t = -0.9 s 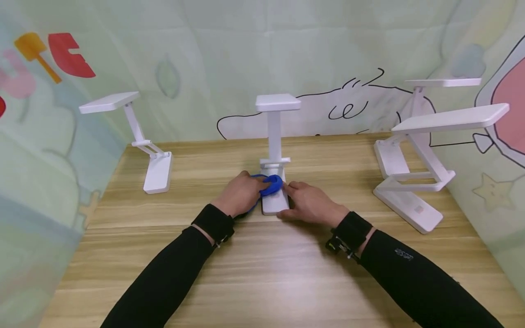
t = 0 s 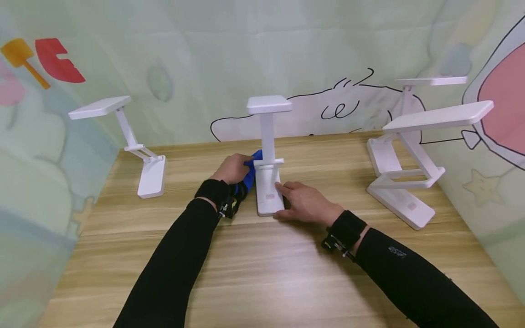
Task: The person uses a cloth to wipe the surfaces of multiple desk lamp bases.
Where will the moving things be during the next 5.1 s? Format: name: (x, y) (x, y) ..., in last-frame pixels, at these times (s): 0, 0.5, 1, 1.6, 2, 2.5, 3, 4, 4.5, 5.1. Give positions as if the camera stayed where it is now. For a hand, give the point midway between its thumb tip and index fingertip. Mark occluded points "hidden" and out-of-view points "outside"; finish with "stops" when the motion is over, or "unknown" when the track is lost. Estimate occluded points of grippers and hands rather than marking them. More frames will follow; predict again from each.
blue cloth with black trim: (249, 175) (249, 182) (251, 206) (252, 199) (256, 196) (264, 183) (262, 193) (252, 193) (250, 184) (244, 179)
left hand: (255, 162) (255, 168) (258, 192) (259, 182) (263, 196) (267, 186) (267, 196) (257, 190) (253, 172) (246, 171)

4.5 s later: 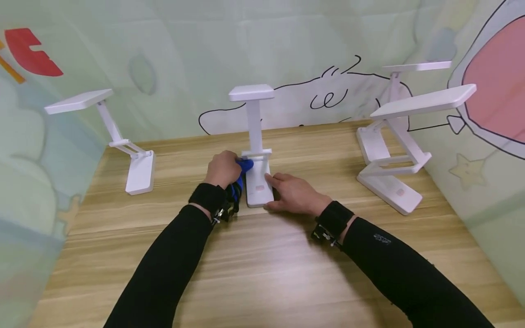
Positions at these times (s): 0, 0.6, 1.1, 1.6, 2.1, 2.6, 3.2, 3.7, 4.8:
blue cloth with black trim: (240, 177) (234, 173) (242, 195) (262, 221) (271, 221) (242, 207) (248, 204) (269, 199) (282, 193)
left hand: (244, 164) (236, 164) (245, 169) (256, 195) (262, 192) (235, 182) (245, 183) (266, 188) (271, 193)
right hand: (271, 190) (272, 190) (271, 190) (271, 189) (272, 188) (272, 189) (273, 185) (274, 194) (298, 193)

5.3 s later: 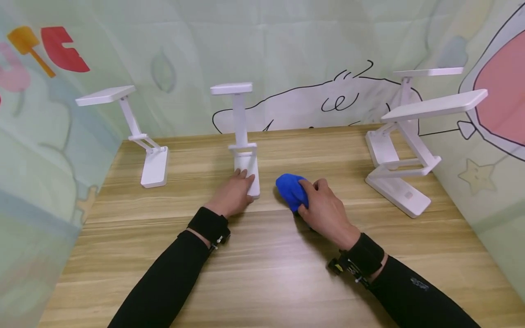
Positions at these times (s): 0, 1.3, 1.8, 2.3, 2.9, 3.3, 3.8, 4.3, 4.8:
blue cloth with black trim: (291, 191) (289, 192) (288, 191) (268, 192) (268, 201) stops
white folding desk lamp: (242, 139) (180, 128) stops
white folding desk lamp: (419, 148) (419, 148) (419, 148) (419, 148) (419, 148) (419, 148) (422, 146) (420, 146) (395, 146)
left hand: (260, 187) (209, 174) (211, 174) (273, 190) (275, 205) (275, 207) unknown
right hand: (307, 192) (305, 192) (304, 192) (281, 189) (320, 187) (359, 191) (377, 194) (371, 194) (354, 192)

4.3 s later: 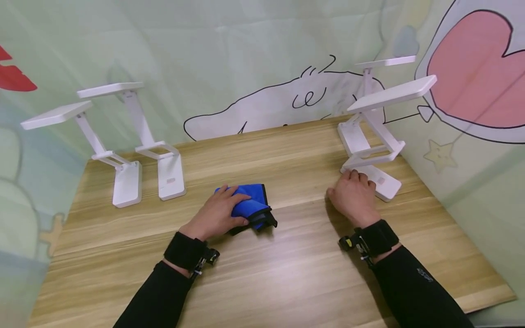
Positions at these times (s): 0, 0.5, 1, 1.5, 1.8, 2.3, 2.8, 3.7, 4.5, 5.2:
blue cloth with black trim: (251, 204) (251, 204) (250, 207) (249, 208) (249, 208) (250, 213) (248, 218) (251, 208) (259, 193) (291, 165)
white folding desk lamp: (385, 135) (362, 137) (331, 135) (323, 135) (323, 136) (299, 137) (267, 133) (255, 131) stops
left hand: (255, 209) (255, 209) (254, 211) (253, 212) (253, 212) (253, 220) (251, 203) (241, 186) (259, 191) (270, 180)
right hand: (346, 185) (330, 185) (309, 185) (314, 182) (324, 180) (301, 183) (273, 181) (266, 177) (263, 187) (302, 164)

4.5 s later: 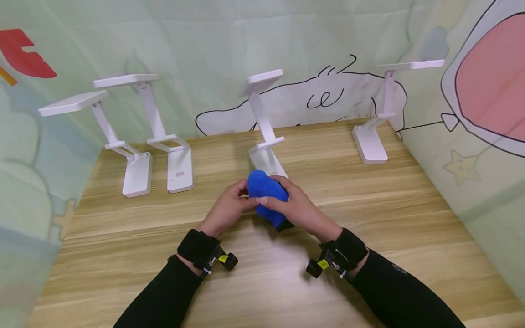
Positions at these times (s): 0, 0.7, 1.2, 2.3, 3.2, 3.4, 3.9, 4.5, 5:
blue cloth with black trim: (267, 194) (301, 167) (277, 169) (260, 167) (266, 161) (266, 164) (271, 176) (269, 186) (263, 183)
white folding desk lamp: (267, 130) (268, 132) (262, 139) stops
left hand: (267, 192) (280, 181) (270, 188) (266, 193) (266, 191) (268, 189) (262, 184) stops
right hand: (272, 188) (313, 167) (286, 171) (267, 174) (269, 170) (272, 173) (276, 183) (275, 194) (268, 191)

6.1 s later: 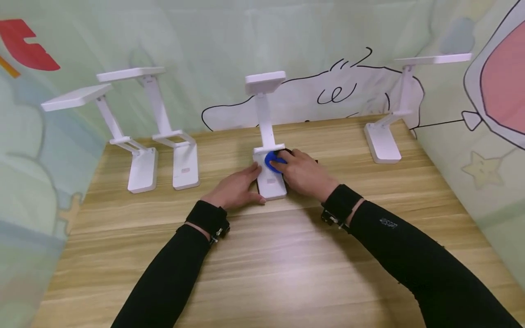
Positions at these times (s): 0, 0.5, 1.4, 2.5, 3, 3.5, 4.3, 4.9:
blue cloth with black trim: (276, 161) (293, 169) (286, 172) (276, 163) (285, 179) (279, 200) (304, 175) (270, 160)
right hand: (282, 170) (296, 178) (289, 171) (281, 170) (291, 188) (284, 210) (306, 187) (275, 166)

